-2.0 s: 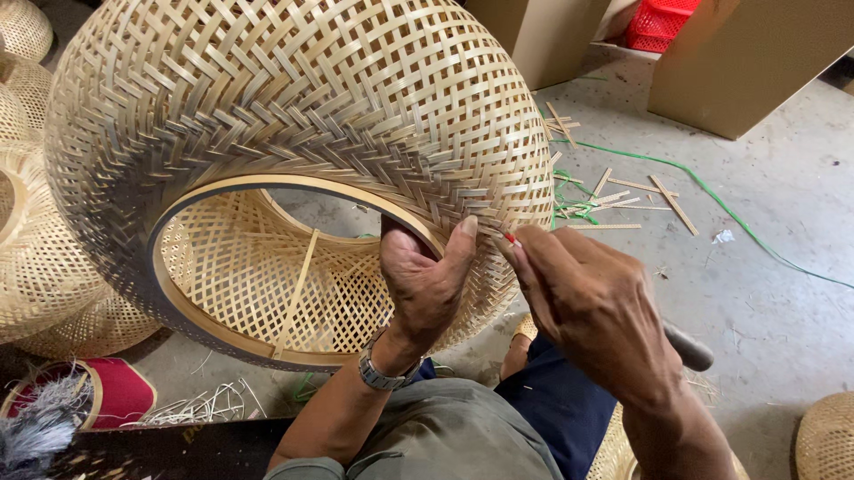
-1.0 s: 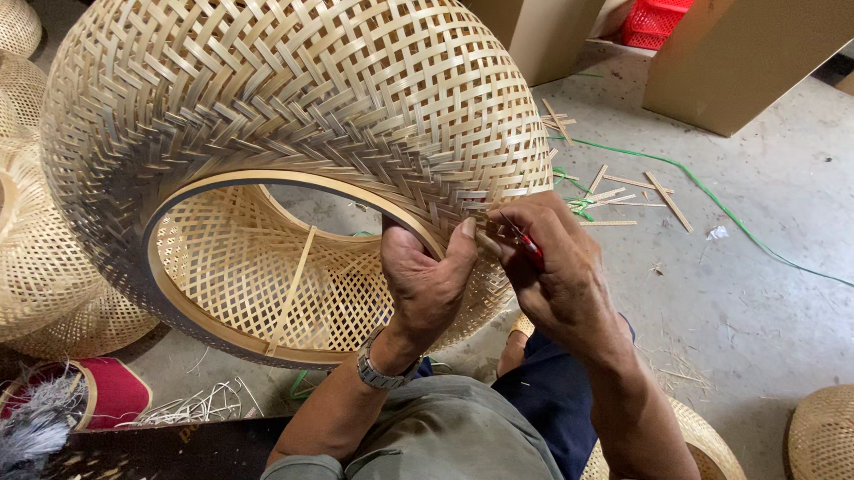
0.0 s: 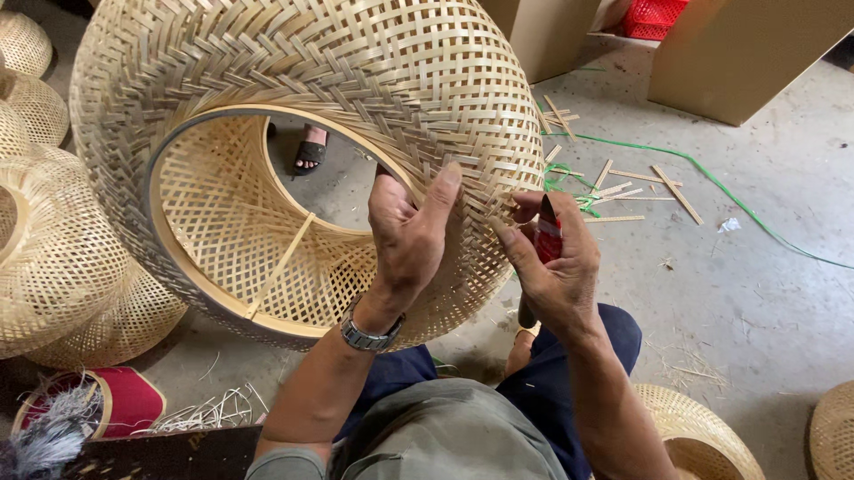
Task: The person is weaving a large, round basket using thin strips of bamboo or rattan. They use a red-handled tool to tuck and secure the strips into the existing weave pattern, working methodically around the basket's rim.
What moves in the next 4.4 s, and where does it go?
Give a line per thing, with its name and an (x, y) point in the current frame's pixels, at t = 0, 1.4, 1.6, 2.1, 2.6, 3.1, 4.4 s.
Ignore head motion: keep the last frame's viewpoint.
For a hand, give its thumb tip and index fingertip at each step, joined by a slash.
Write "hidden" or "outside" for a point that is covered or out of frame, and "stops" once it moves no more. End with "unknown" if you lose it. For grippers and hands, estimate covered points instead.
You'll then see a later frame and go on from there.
large round woven bamboo basket: (307, 147) (347, 150) (345, 151) (346, 153) (337, 156) (330, 154) (329, 156)
knife tool with red band: (547, 247) (564, 268) (565, 267) (564, 252) (562, 274) (578, 281) (560, 257)
left hand: (454, 174)/(453, 168) (472, 180)/(481, 189) (443, 177)/(439, 225) (415, 187)/(436, 219) (473, 201)/(489, 197) (480, 214)/(495, 215) (481, 224)/(497, 225)
right hand: (501, 232)/(518, 200) (519, 253)/(562, 198) (518, 262)/(561, 203) (556, 252)/(566, 206) (513, 254)/(542, 190) (513, 242)/(519, 225) (502, 256)/(522, 211)

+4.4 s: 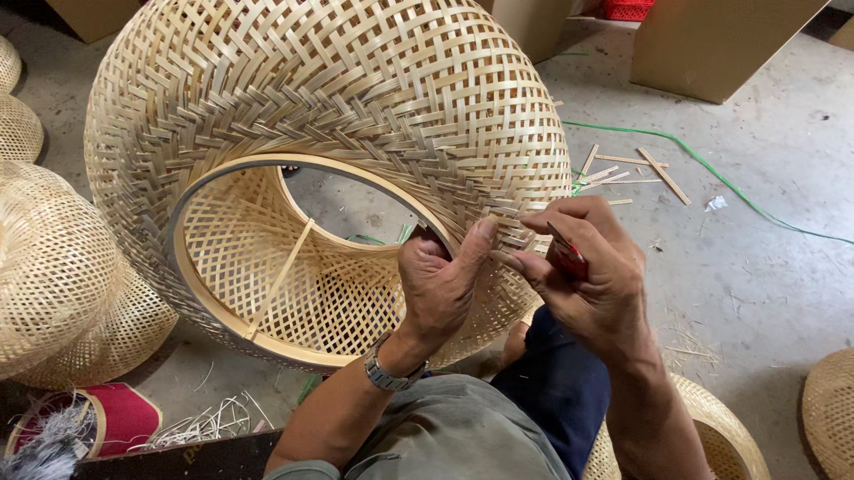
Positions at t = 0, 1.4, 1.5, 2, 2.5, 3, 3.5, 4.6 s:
large round woven bamboo basket: (328, 167) (332, 171) (339, 170) (369, 178) (363, 157) (343, 160) (336, 159) (335, 160)
knife tool with red band: (570, 260) (589, 242) (628, 229) (614, 247) (573, 284) (603, 302) (606, 275) (613, 291)
left hand: (487, 229)/(502, 229) (483, 232)/(497, 231) (484, 238)/(497, 248) (441, 175)/(431, 137) (463, 147)/(431, 106) (469, 156)/(451, 144) (470, 177)/(457, 163) (484, 194)/(470, 186)
right hand: (510, 261)/(528, 215) (527, 232)/(549, 195) (572, 217)/(622, 154) (563, 222)/(598, 159) (605, 205)/(589, 177) (613, 251)/(597, 220) (533, 248)/(545, 202) (531, 241)/(550, 222)

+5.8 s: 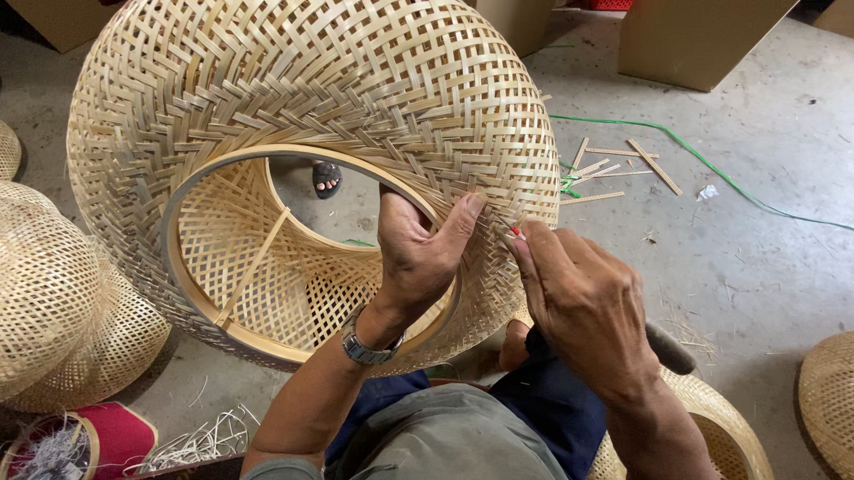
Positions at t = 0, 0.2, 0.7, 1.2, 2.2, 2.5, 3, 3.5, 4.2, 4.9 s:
knife tool with red band: (590, 293) (590, 291) (595, 287) (584, 276) (605, 286) (610, 283) (606, 289) (591, 292) (555, 251) (543, 245)
left hand: (473, 201)/(447, 201) (474, 204)/(448, 200) (475, 208)/(459, 203) (459, 202)/(436, 209) (468, 209)/(443, 219) (466, 206)/(439, 214) (470, 207)/(456, 197) (470, 205)/(455, 192) (473, 214)/(457, 200) (466, 210)/(457, 210)
right hand: (515, 246)/(524, 226) (516, 242)/(527, 232) (521, 235)/(533, 238) (517, 247)/(535, 214) (525, 242)/(541, 250) (523, 243)/(535, 239) (518, 244)/(532, 245) (517, 238)/(533, 250) (502, 250)/(512, 212) (494, 249)/(514, 220)

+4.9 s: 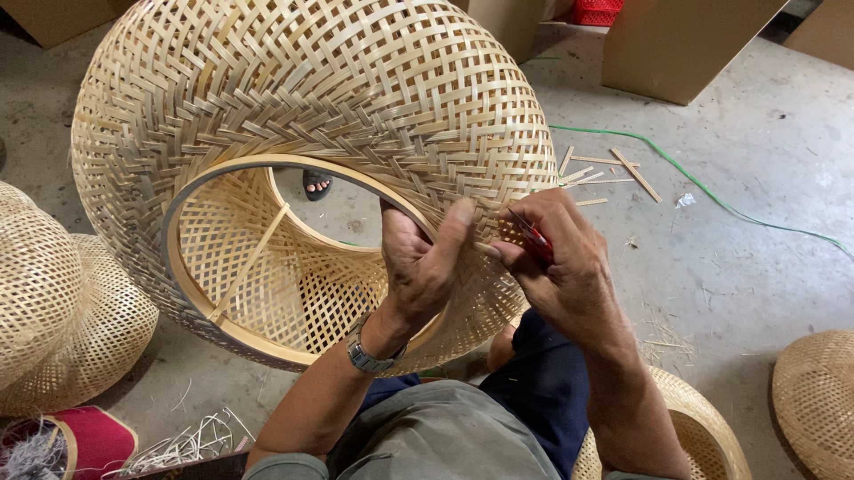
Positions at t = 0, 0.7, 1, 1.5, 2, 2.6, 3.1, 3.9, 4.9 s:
large round woven bamboo basket: (315, 168) (282, 146) (282, 150) (281, 150) (285, 147) (283, 144) (281, 150) (318, 160) (314, 157)
knife tool with red band: (536, 244) (545, 228) (587, 264) (587, 264) (551, 269) (536, 238) (531, 236) (564, 240) (530, 259)
left hand: (462, 210)/(453, 210) (455, 182)/(439, 201) (458, 198)/(441, 229) (466, 202)/(466, 214) (474, 197)/(469, 189) (474, 205)/(466, 195) (473, 206)/(467, 202) (358, 171)/(349, 142) (404, 150)/(387, 125)
right hand: (489, 248)/(509, 220) (532, 229)/(526, 195) (514, 229)/(517, 207) (510, 226)/(511, 213) (495, 233)/(514, 206) (487, 240)/(499, 202) (480, 240)/(494, 204) (512, 222)/(549, 163) (486, 251)/(491, 218)

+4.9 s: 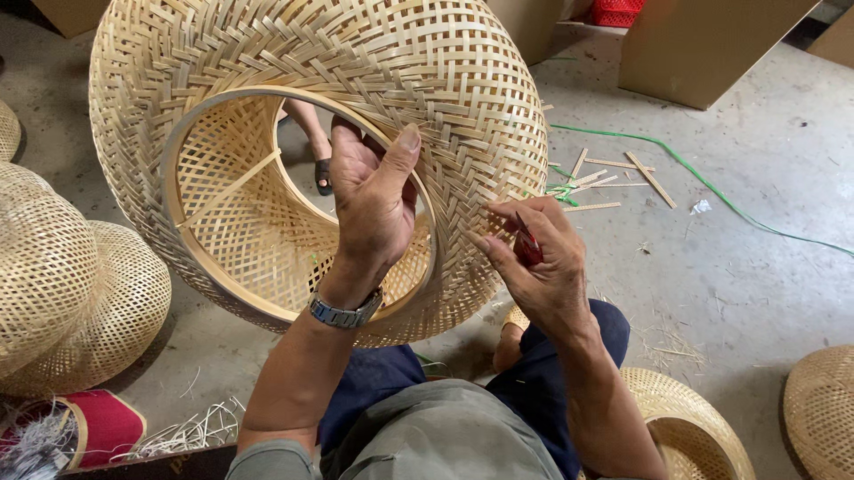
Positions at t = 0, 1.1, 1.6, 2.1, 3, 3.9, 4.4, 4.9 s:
large round woven bamboo basket: (318, 140) (301, 136) (297, 136) (306, 136) (311, 135) (312, 138) (312, 138) (333, 143)
knife tool with red band: (528, 248) (574, 261) (557, 271) (534, 238) (518, 233) (576, 267) (567, 264) (533, 242)
left hand: (406, 136)/(390, 111) (445, 171)/(407, 148) (442, 178)/(402, 153) (449, 182)/(408, 155) (450, 182)/(400, 130) (456, 182)/(416, 146) (451, 181)/(414, 143) (431, 177)/(417, 153)
right hand: (485, 239)/(491, 206) (505, 216)/(520, 228) (494, 222)/(508, 225) (488, 227)/(500, 196) (477, 228)/(494, 203) (507, 220)/(523, 221) (503, 217)/(520, 221) (487, 231)/(507, 186)

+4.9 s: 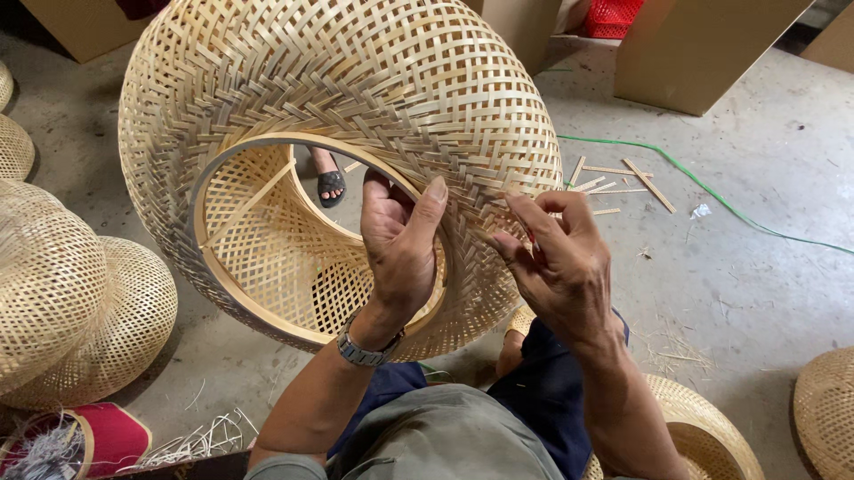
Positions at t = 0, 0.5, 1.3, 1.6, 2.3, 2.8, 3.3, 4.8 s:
large round woven bamboo basket: (340, 157) (340, 159) (349, 166) (349, 167) (357, 177) (368, 178) (376, 174) (326, 144)
knife tool with red band: (538, 251) (530, 233) (567, 274) (564, 278) (543, 266) (596, 215) (586, 253) (558, 254)
left hand: (436, 189)/(422, 165) (437, 183)/(428, 179) (441, 184)/(446, 175) (414, 174)/(434, 178) (408, 184)/(429, 182) (411, 177)/(430, 160) (452, 143)/(439, 111) (450, 178)/(443, 153)
right hand: (492, 241)/(511, 196) (518, 239)/(528, 187) (486, 238)/(495, 173) (487, 241)/(473, 186) (465, 233)/(439, 193) (586, 181)/(594, 153) (559, 210)/(568, 167) (559, 261)/(548, 251)

